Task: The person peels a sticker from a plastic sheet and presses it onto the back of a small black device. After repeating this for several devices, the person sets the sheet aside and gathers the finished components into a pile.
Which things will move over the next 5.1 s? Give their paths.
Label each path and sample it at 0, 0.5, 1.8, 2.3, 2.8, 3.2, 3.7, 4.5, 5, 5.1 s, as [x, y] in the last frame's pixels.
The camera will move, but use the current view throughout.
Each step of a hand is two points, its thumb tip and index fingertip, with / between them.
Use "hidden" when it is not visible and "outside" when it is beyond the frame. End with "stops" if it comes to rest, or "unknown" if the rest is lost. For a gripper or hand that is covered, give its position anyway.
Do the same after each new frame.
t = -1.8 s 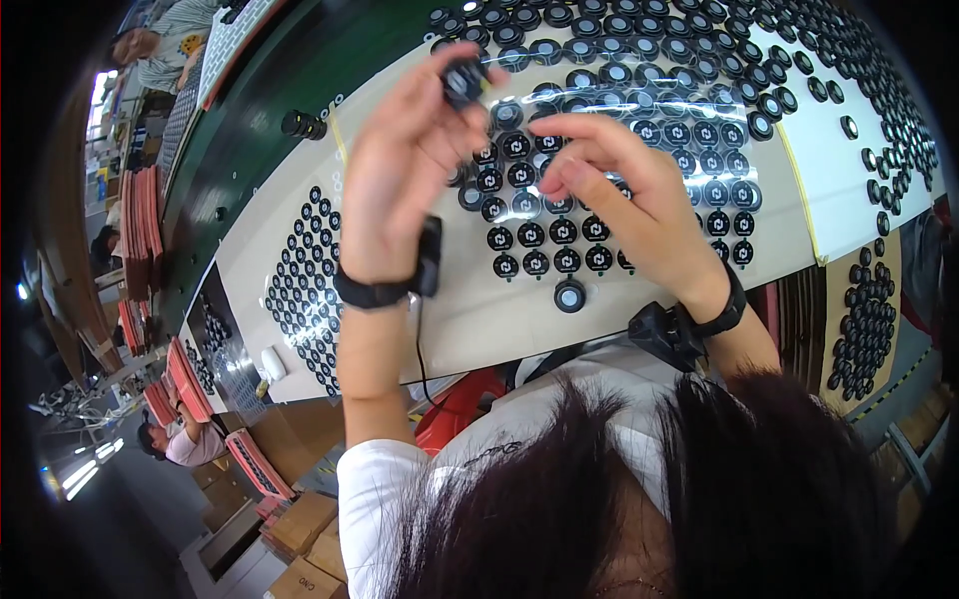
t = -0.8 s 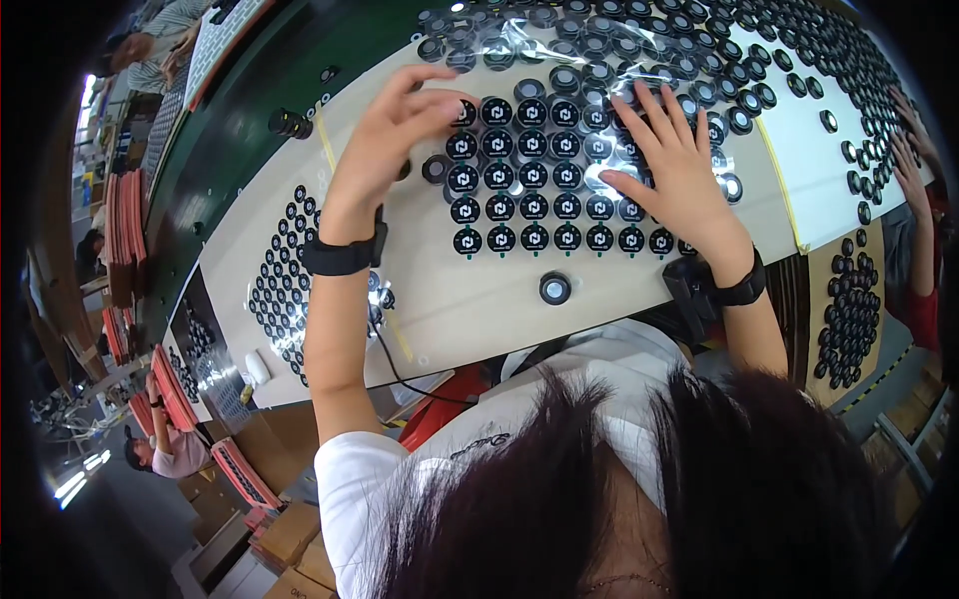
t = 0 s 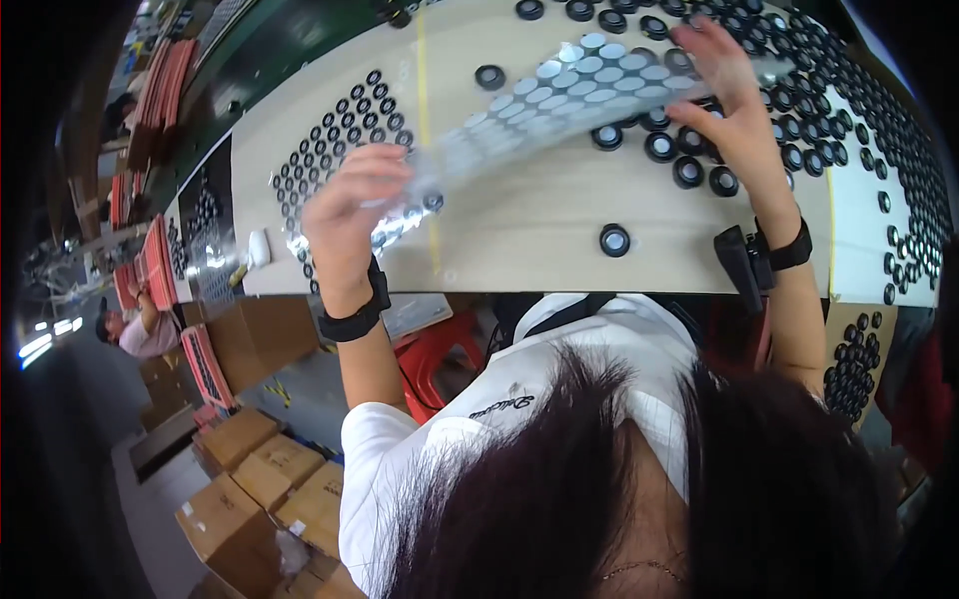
clear plastic sticker sheet: [554, 108] [445, 193] [434, 190] [439, 206] [430, 206] [421, 206] [428, 174] [512, 46] [689, 77] [689, 77]
left hand: [402, 195]/[398, 184] [392, 284]/[391, 274] [392, 247]/[378, 269] [461, 283]/[439, 252] [494, 284]/[460, 244] [442, 304]/[403, 265] [407, 298]/[369, 262] [198, 217]/[160, 216] [604, 11]/outside [616, 39]/outside
right hand: [673, 101]/[689, 29] [547, 198]/[543, 191] [504, 179]/[527, 158] [515, 188]/[531, 163] [486, 274]/[422, 242] [537, 283]/[481, 215] [585, 239]/[532, 161] unknown

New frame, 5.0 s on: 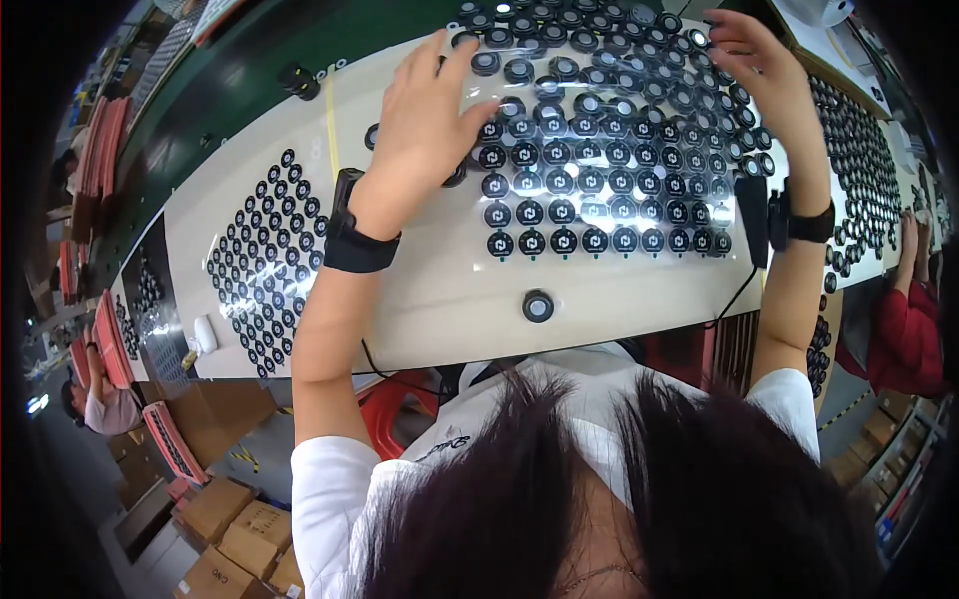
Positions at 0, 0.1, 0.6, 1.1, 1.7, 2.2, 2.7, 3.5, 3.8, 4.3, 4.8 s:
clear plastic sticker sheet: [602, 172] [602, 172] [561, 151] [568, 166] [568, 166] [568, 166] [568, 166] [568, 166] [582, 152] [581, 138] [564, 152]
round black device: [373, 136] [373, 136] [373, 136] [379, 137] [474, 103] [478, 100] [482, 84] [428, 21] [410, 2] stops
round black logo sticker: hidden hidden hidden [504, 57] [488, 66] [482, 68] [486, 69] hidden hidden hidden hidden
left hand: [499, 103]/[458, 32] [515, 129]/[491, 56] [518, 149]/[509, 80] [382, 135]/[382, 106] [477, 91]/[452, 40] [492, 92]/[460, 45] [489, 92]/[467, 45] [385, 34]/[383, 9] [490, 38]/outside [449, 49]/[450, 25] [458, 59]/[464, 41]
right hand: [718, 48]/[707, 15] [625, 69]/[608, 41] [533, 102]/[534, 90] [557, 60]/[565, 40] [494, 38]/[516, 20] [485, 37]/[518, 21] [501, 53]/[529, 27] [505, 88]/[498, 76] [504, 89]/[498, 77] [505, 60]/[507, 48] [488, 98]/[485, 84]

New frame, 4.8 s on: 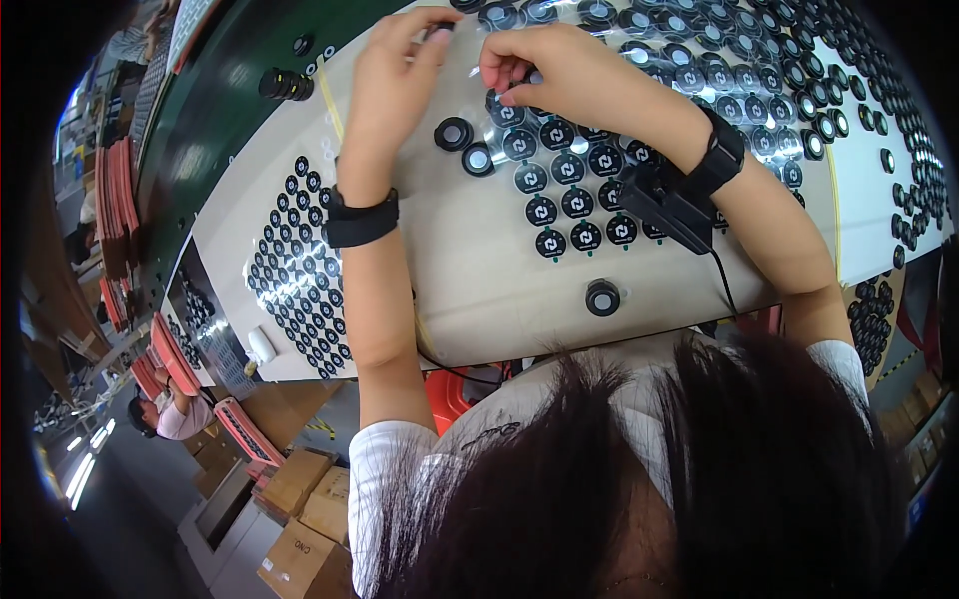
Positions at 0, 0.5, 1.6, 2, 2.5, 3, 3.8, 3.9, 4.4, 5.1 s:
round black device: [441, 30] hidden [499, 70] [500, 68] [498, 61] [501, 54] [503, 50] [518, 75] [543, 84] [527, 67]
round black logo sticker: hidden [466, 166] [484, 51] [486, 49] [486, 47] [489, 37] [497, 30] [518, 63] [505, 98] [454, 85]
left hand: [451, 44]/[453, 17] [470, 72]/[474, 34] [497, 98]/outside [496, 100]/outside [494, 100]/[475, 2] [496, 92]/outside [508, 86]/outside [509, 104]/outside [557, 216]/outside [421, 142]/outside
right hand: [505, 93]/[497, 76] [473, 143]/[462, 111] [498, 4]/outside outside [530, 41]/outside [491, 15]/outside outside outside [663, 130]/[510, 39] [577, 101]/outside

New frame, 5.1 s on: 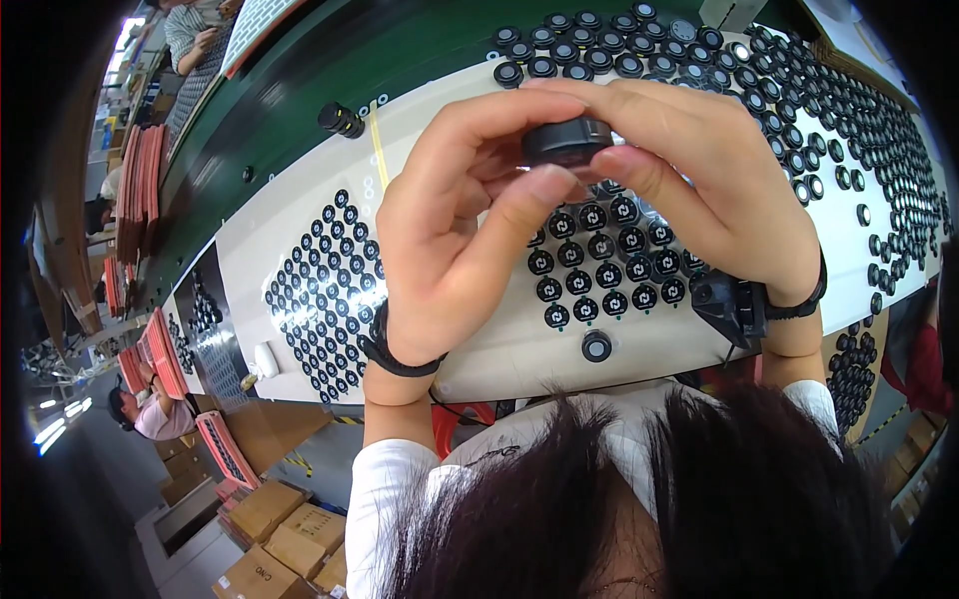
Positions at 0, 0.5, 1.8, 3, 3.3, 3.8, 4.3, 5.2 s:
clear plastic sticker sheet: [622, 228] [622, 228] [622, 228] [568, 251] [577, 238] [600, 235] [639, 240] [639, 240]
round black device: [566, 142] [544, 145] [554, 144] hidden hidden hidden hidden hidden
round black device: [508, 73] [508, 73] [508, 73] [508, 73] [508, 73] [508, 73] [480, 38] [421, 104]
round black logo sticker: [568, 154] [544, 148] [553, 147] hidden hidden hidden hidden hidden
round black logo sticker: hidden hidden hidden hidden hidden [542, 231] [578, 155] [578, 174]
left hand: [561, 170]/[548, 100] [527, 150]/[536, 100] [546, 168]/[556, 99] [475, 185]/[448, 170] [498, 184]/[449, 161] [495, 162]/[452, 157] [459, 43]/[476, 41] [488, 229]/[500, 193]
right hand: [606, 167]/[563, 100] [572, 146]/[554, 131] [585, 114]/[562, 123] [507, 172]/[491, 164] [537, 177]/[518, 169] [547, 221]/[546, 202] [587, 138]/[587, 132] [587, 160]/[583, 152]

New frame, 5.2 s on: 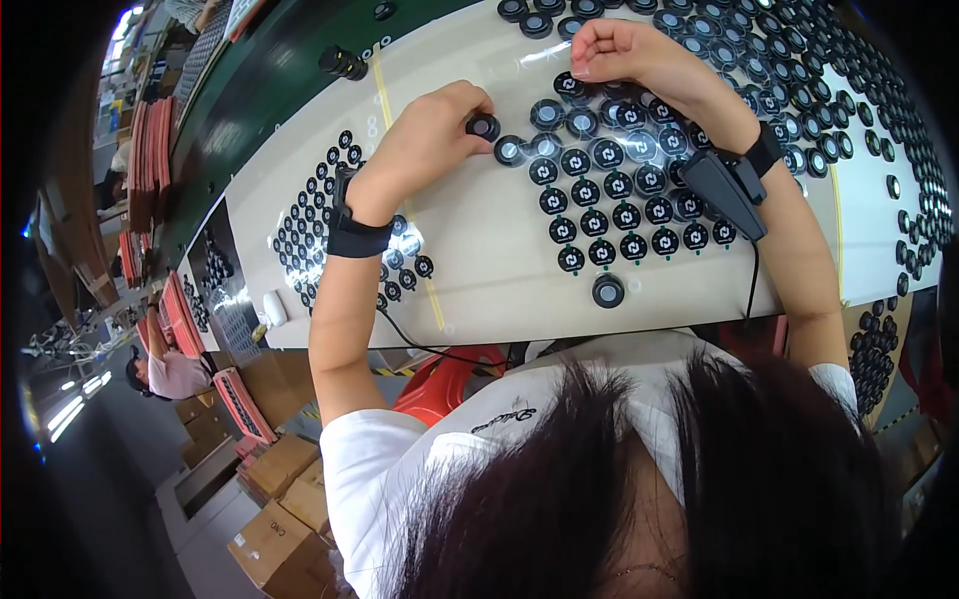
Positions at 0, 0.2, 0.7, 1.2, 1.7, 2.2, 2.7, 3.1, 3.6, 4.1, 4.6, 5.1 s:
clear plastic sticker sheet: [632, 157] [632, 157] [632, 157] [632, 157] [632, 157] [632, 157] [684, 140] [675, 148] [683, 150] [694, 147] [694, 150] [726, 148]
round black device: [482, 127] [445, 89] [527, 102] [541, 81] [533, 69] [554, 53] [496, 7] outside stops
round black device: hidden hidden hidden hidden hidden hidden outside outside outside outside [636, 64] [662, 78]
round black logo sticker: [571, 84] [557, 56] [578, 82] [590, 58] [578, 51] [585, 42] hidden hidden hidden hidden hidden hidden
round black logo sticker: hidden hidden hidden hidden hidden hidden hidden hidden hidden hidden [662, 108] [690, 64]
left hand: [478, 146]/[490, 109] [456, 111]/[449, 74] [546, 121]/[509, 53] [582, 89]/[530, 26] [590, 83]/[538, 13] [570, 72]/outside outside [632, 125]/[637, 69] [562, 26]/outside outside [623, 44]/[633, 42] [656, 87]/[657, 68]
right hand: [580, 69]/[575, 61] [582, 54]/[572, 34] [581, 34]/[608, 10] [615, 14]/[652, 12] [602, 34]/[642, 18] outside [695, 65]/[681, 53] [660, 89]/[654, 76] [676, 91]/[676, 76] [670, 102]/[669, 85] [665, 103]/[668, 88] [702, 64]/[706, 43]

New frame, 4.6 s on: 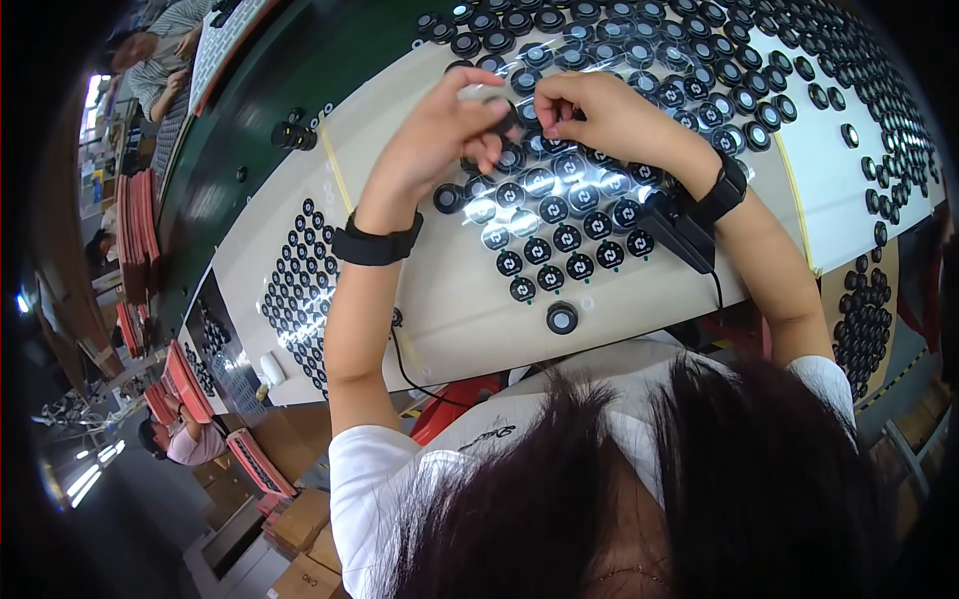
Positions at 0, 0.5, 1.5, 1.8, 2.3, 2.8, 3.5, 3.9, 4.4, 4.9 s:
round black device: [502, 115] [522, 124] [552, 127] [569, 125] [564, 129] [567, 118] [561, 95] [567, 106] [565, 102] [577, 110]
round black logo sticker: [553, 142] [550, 98] [557, 131] [566, 129] [563, 134] [569, 128] [564, 115] [578, 119] hidden hidden
left hand: [493, 95]/[508, 87] [528, 131]/[532, 108] [544, 157]/[547, 87] [546, 156]/[552, 87] [531, 155]/[539, 89] [553, 168]/[560, 70] [543, 120]/[549, 58] [527, 113]/[550, 58] [569, 146]/[549, 58] [573, 159]/[556, 70]
right hand: [556, 136]/[555, 120] [562, 94]/[563, 70] [591, 129]/[624, 86] [600, 139]/[644, 116] [573, 105]/[570, 19] [616, 66]/[549, 85] [599, 111]/[564, 76] [604, 111]/[558, 61] [594, 163]/[597, 56] [592, 174]/[623, 92]

